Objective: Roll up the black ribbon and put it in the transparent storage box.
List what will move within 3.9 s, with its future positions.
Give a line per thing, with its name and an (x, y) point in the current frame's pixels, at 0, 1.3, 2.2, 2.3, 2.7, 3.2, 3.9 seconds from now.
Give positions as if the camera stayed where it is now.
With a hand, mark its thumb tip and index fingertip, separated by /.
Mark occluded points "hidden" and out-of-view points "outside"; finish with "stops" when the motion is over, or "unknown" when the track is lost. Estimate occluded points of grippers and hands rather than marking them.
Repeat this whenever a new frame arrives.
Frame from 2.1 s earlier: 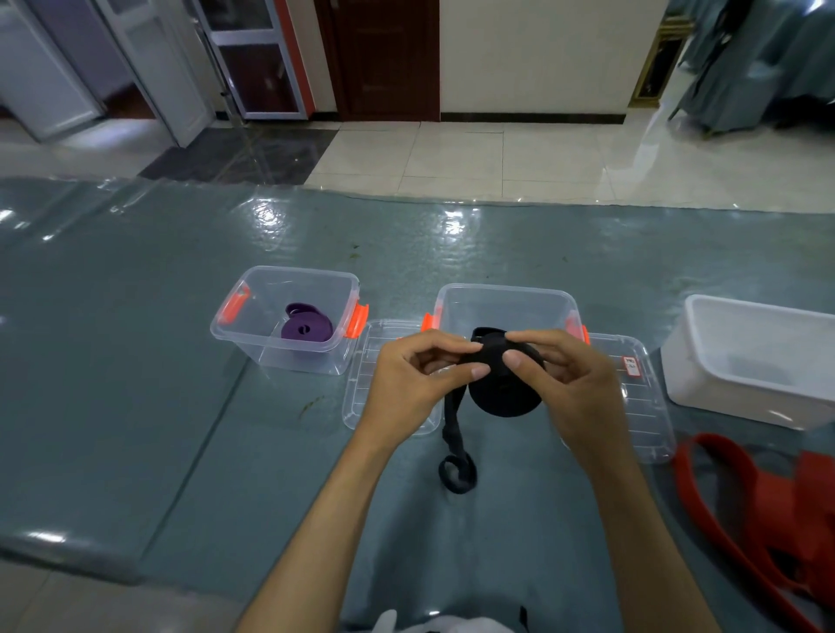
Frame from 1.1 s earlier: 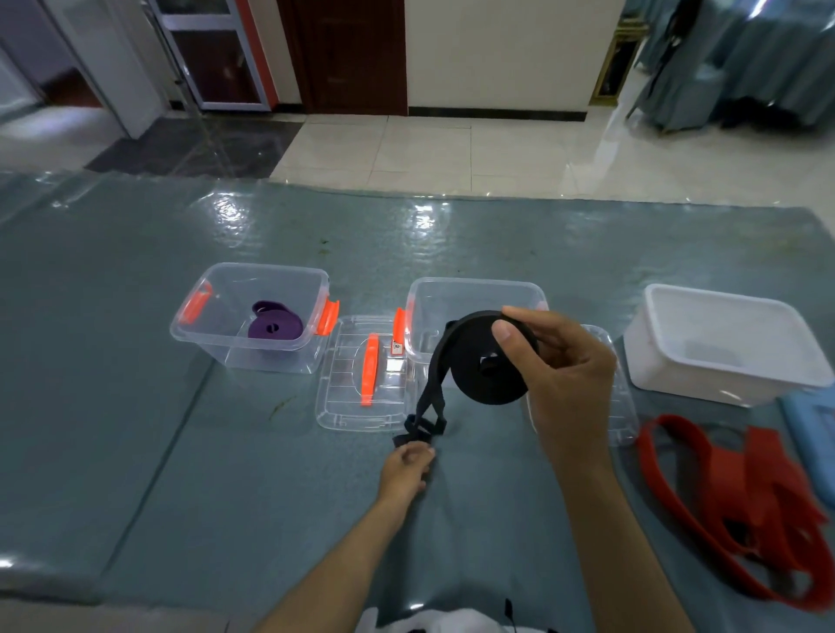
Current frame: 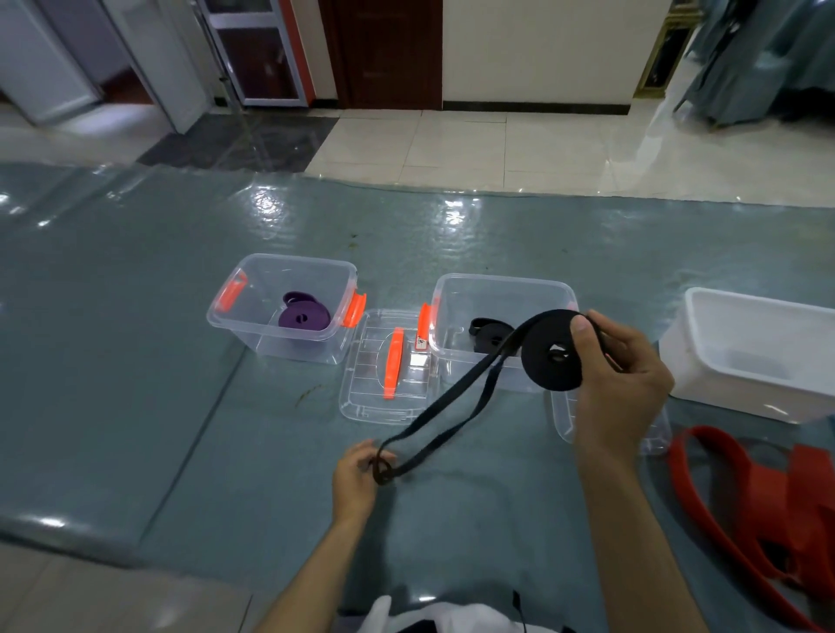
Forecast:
black ribbon: (548, 352) (551, 384) (565, 386) (567, 387) (567, 386) (564, 383) (560, 386)
left hand: (375, 473)/(389, 460) (345, 470)/(339, 487) (341, 461)/(336, 462) (338, 452)/(335, 464) (346, 463)/(345, 468) (345, 464)/(347, 462) (309, 456)/(305, 481)
right hand: (585, 321)/(594, 313) (592, 358)/(603, 352) (606, 362)/(617, 352) (605, 362)/(618, 352) (604, 359)/(615, 348) stops

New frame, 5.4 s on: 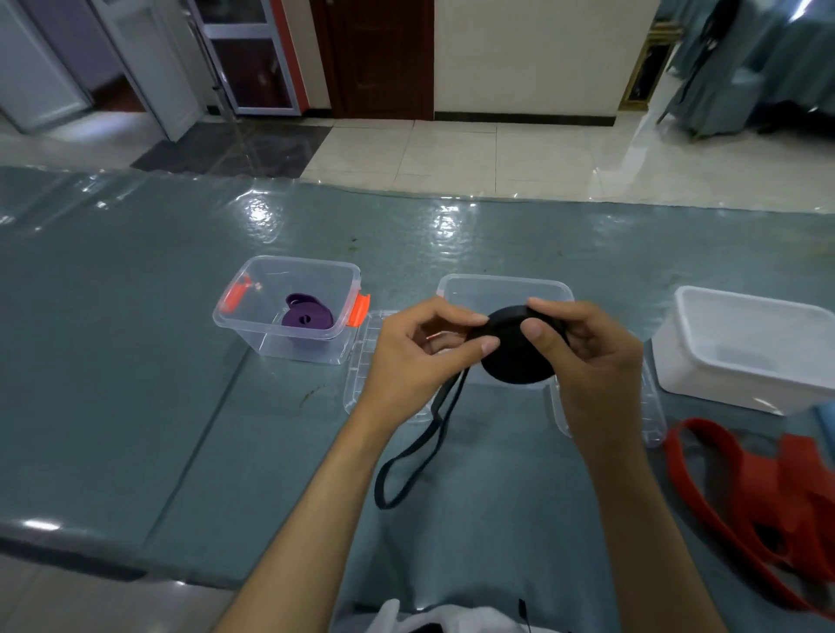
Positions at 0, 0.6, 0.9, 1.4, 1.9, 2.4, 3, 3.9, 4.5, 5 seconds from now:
black ribbon: (514, 350) (509, 326) (513, 340) (509, 329) (503, 343) (492, 358) (494, 358) (487, 363) (481, 376) (475, 385)
left hand: (492, 339)/(482, 316) (487, 317)/(477, 292) (495, 320)/(484, 300) (478, 332)/(474, 299) (476, 328)/(474, 301) (473, 340)/(464, 318) (471, 352)/(466, 316) (457, 353)/(453, 327) (456, 356)/(446, 339) (454, 366)/(450, 342)
right hand: (527, 321)/(536, 299) (530, 291)/(534, 277) (531, 321)/(540, 299) (519, 314)/(539, 276) (512, 339)/(527, 310) (500, 346)/(527, 321) (503, 355)/(513, 309) (507, 350)/(506, 313) (502, 356)/(513, 335) (490, 376)/(485, 327)

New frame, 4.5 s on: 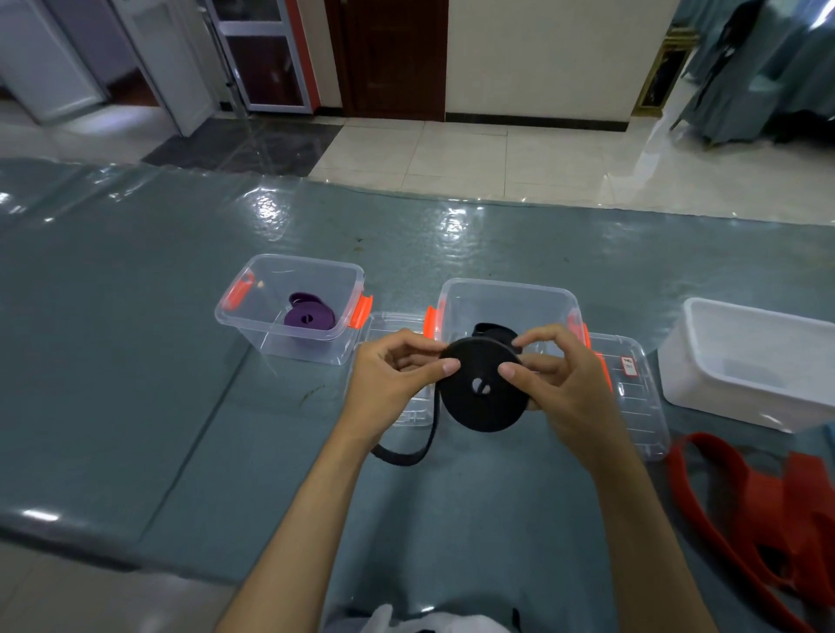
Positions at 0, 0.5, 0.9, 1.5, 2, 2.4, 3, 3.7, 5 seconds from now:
black ribbon: (480, 386) (474, 395) (477, 394) (491, 404) (492, 408) (505, 409) (498, 387) (507, 351) (503, 343)
left hand: (455, 364)/(445, 346) (453, 375)/(450, 350) (458, 371)/(455, 348) (469, 383)/(467, 360) (470, 383)/(462, 368) (480, 392)/(477, 362) (461, 366)/(452, 356) (475, 337)/(462, 328) (484, 323)/(473, 316)
right hand: (502, 367)/(514, 346) (489, 387)/(486, 337) (487, 386)/(503, 354) (491, 386)/(508, 351) (496, 384)/(506, 352) (499, 389)/(509, 353) (511, 365)/(537, 361) (522, 340)/(541, 343) (519, 336)/(520, 329)

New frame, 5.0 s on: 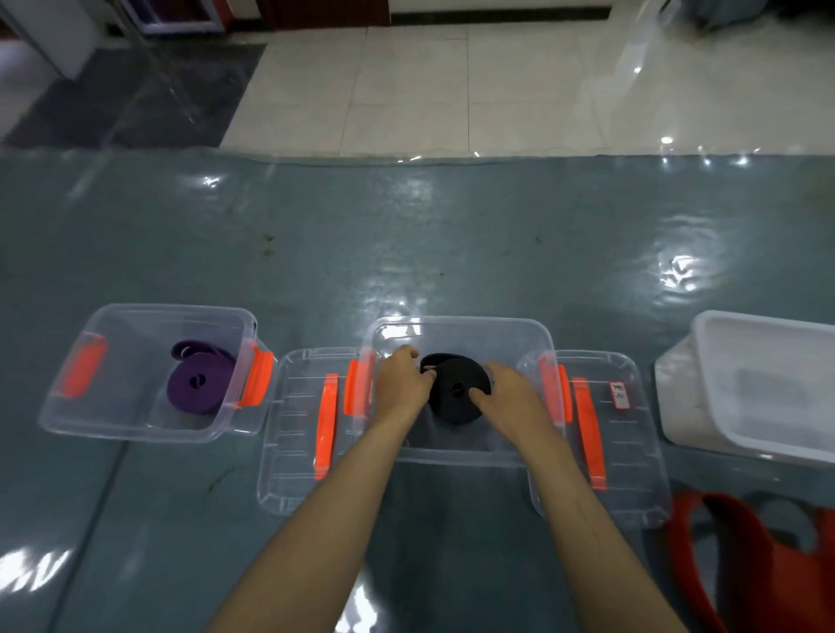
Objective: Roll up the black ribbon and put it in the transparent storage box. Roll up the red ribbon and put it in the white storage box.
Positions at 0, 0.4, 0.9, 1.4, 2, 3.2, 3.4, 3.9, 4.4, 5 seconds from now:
red ribbon: (780, 572) (780, 572) (780, 572) (797, 572) (754, 569) outside outside outside (816, 628) outside
left hand: (429, 368)/(415, 355) (395, 469)/(401, 452) outside/(450, 630) outside outside outside outside outside outside outside
right hand: (475, 390)/(477, 374) (492, 486)/(484, 461) outside outside/(796, 629) outside outside outside outside outside outside

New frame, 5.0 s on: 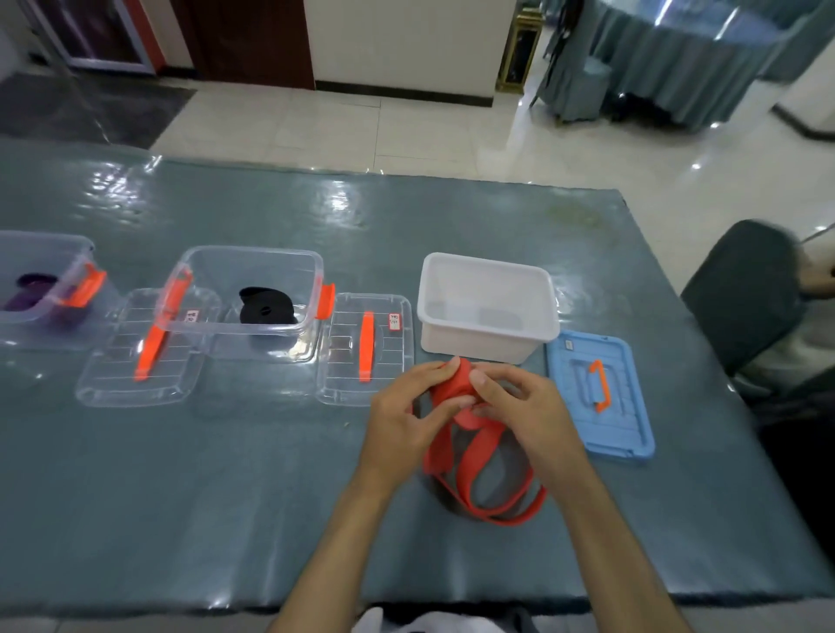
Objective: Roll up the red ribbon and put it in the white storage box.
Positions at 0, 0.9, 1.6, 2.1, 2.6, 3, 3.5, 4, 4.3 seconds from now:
red ribbon: (470, 431) (465, 381) (452, 393) (454, 385) (458, 361) (461, 343) (460, 326) stops
left hand: (465, 395)/(455, 357) (470, 389)/(455, 344) (450, 362)/(439, 337) (441, 344)/(448, 335) (458, 355)/(457, 321) (461, 347)/(452, 317) (458, 328)/(446, 304) (453, 336)/(441, 306) (451, 322)/(444, 291)
right hand: (473, 374)/(464, 363) (493, 370)/(493, 346) (459, 371)/(479, 363) (448, 370)/(475, 350) (471, 345)/(479, 303) (479, 331)/(477, 305) (462, 332)/(473, 290) (482, 315)/(481, 281) (471, 326)/(483, 307)

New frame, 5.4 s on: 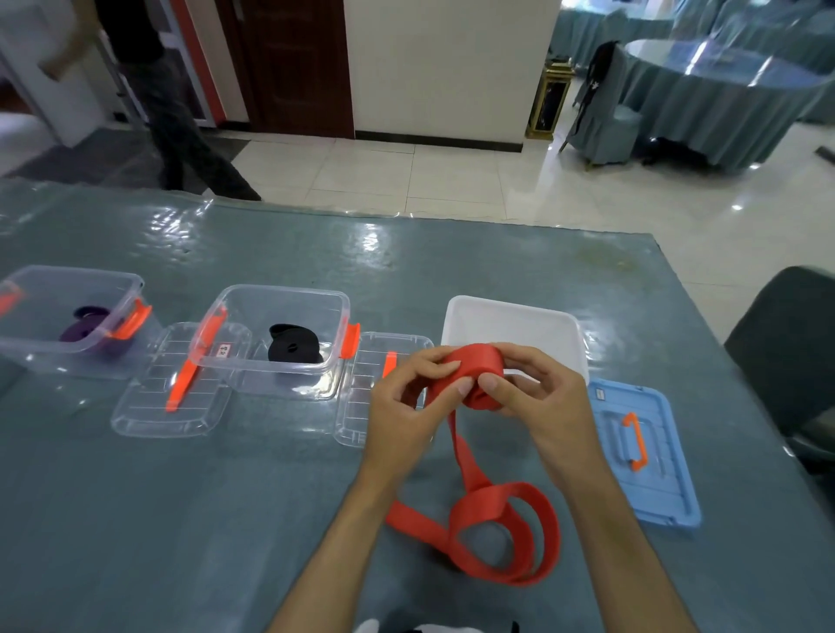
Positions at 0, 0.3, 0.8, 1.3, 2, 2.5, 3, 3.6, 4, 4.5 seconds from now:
red ribbon: (472, 381) (476, 378) (472, 385) (468, 385) (475, 399) (480, 386) (470, 394) (475, 386) (477, 393) (471, 396)
left hand: (462, 378)/(455, 364) (464, 388)/(460, 352) (462, 383)/(457, 354) (460, 382)/(451, 345) (471, 403)/(459, 366) (470, 390)/(459, 357) (459, 391)/(453, 361) (462, 392)/(456, 351) (461, 402)/(457, 364) (464, 399)/(458, 358)
right hand: (484, 373)/(491, 342) (480, 382)/(493, 350) (483, 391)/(502, 376) (480, 384)/(501, 372) (484, 377)/(488, 356) (486, 379)/(506, 347) (482, 381)/(490, 344) (491, 369)/(492, 342) (485, 375)/(488, 346) (480, 399)/(488, 364)

